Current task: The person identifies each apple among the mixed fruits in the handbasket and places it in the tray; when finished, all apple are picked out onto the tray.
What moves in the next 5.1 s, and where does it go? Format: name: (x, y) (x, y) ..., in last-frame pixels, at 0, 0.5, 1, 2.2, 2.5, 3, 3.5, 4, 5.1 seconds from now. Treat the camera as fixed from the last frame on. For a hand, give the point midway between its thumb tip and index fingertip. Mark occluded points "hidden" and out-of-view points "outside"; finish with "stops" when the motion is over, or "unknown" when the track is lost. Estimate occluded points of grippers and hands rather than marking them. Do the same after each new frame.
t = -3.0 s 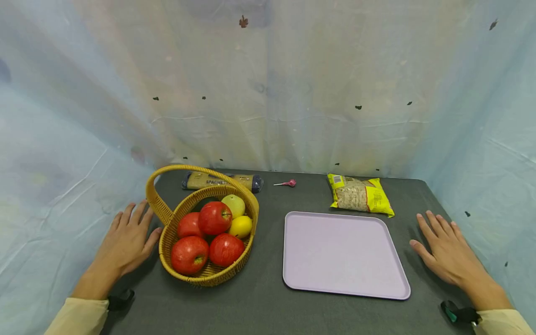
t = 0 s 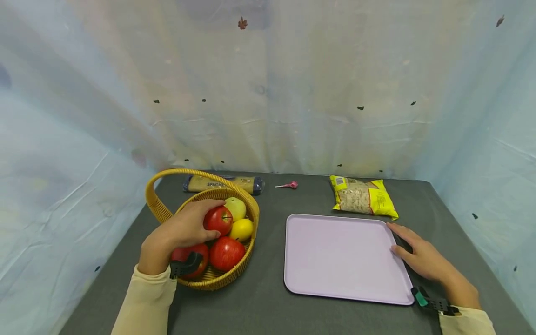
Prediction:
red apple: (218, 221) (218, 221) (217, 220) (284, 229) (324, 224) (367, 224) (374, 233) (380, 238) (379, 239)
left hand: (219, 217) (219, 219) (219, 218) (284, 231) (324, 226) (368, 224) (376, 233) (380, 239) (318, 271)

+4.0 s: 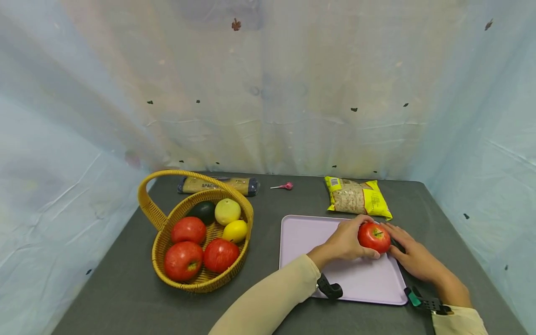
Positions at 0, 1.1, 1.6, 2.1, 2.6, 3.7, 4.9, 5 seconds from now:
red apple: (221, 256) (221, 256) (221, 256) (221, 256) (225, 253) (223, 242) (278, 248) (290, 247)
left hand: (374, 239) (312, 272) (226, 258) (220, 247) (224, 254) (223, 239) (279, 247) (290, 246)

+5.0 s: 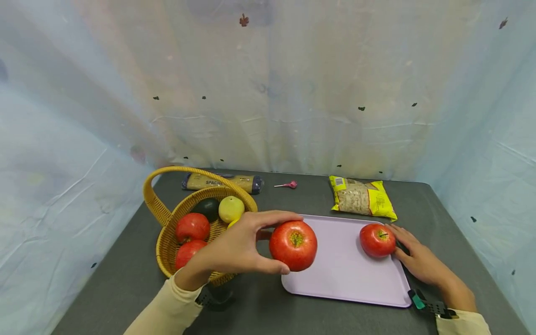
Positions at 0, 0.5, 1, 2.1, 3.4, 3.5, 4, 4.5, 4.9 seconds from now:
red apple: (293, 246) (338, 246) (351, 241) (344, 236) stops
left hand: (293, 245) (339, 246) (352, 240) (345, 235) (343, 238) (338, 243) (242, 247) (198, 255) (203, 259)

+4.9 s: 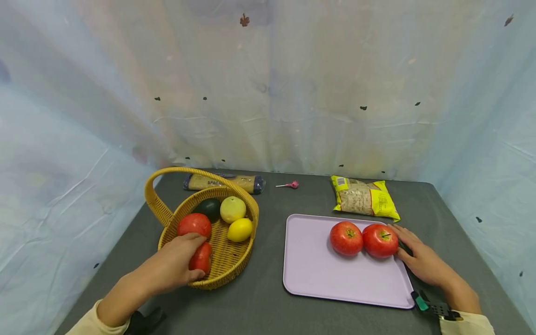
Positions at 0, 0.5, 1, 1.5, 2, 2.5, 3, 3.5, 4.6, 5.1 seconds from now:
red apple: (198, 259) (200, 260) (201, 255) (218, 245) (256, 247) (284, 248) (316, 254) (342, 263) (398, 271) (391, 276)
left hand: (204, 260) (204, 262) (206, 257) (220, 243) (254, 246) (283, 246) (316, 252) (342, 262) (395, 265) (392, 271)

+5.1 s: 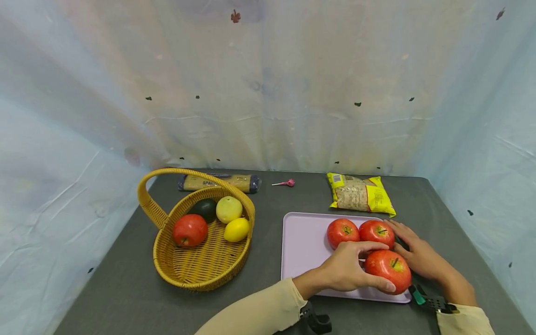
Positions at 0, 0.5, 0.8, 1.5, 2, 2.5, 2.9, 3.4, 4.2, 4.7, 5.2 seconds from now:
red apple: (190, 231) (190, 231) (190, 231) (190, 231) (190, 231) (190, 231) (190, 231) (192, 233) (197, 234) (199, 234) (201, 232)
left hand: (389, 267) (389, 273) (387, 274) (372, 277) (299, 281) (208, 254) (184, 241) (186, 237) (197, 233) stops

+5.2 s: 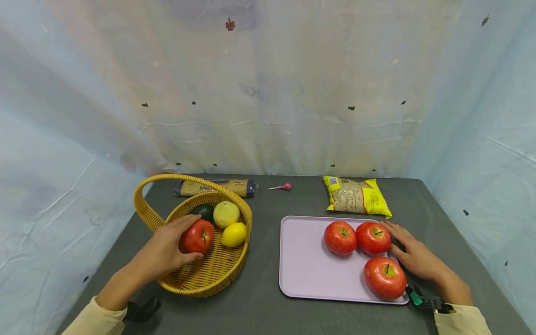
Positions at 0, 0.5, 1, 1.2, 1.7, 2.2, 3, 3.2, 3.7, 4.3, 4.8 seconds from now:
red apple: (198, 236) (222, 240) (245, 241) (250, 246) (294, 258) (335, 254) (349, 271) (347, 270) (344, 272) (343, 276) (340, 271)
left hand: (198, 237) (222, 240) (245, 241) (251, 247) (294, 257) (336, 256) (350, 271) (349, 271) (345, 272) (345, 276) (343, 271)

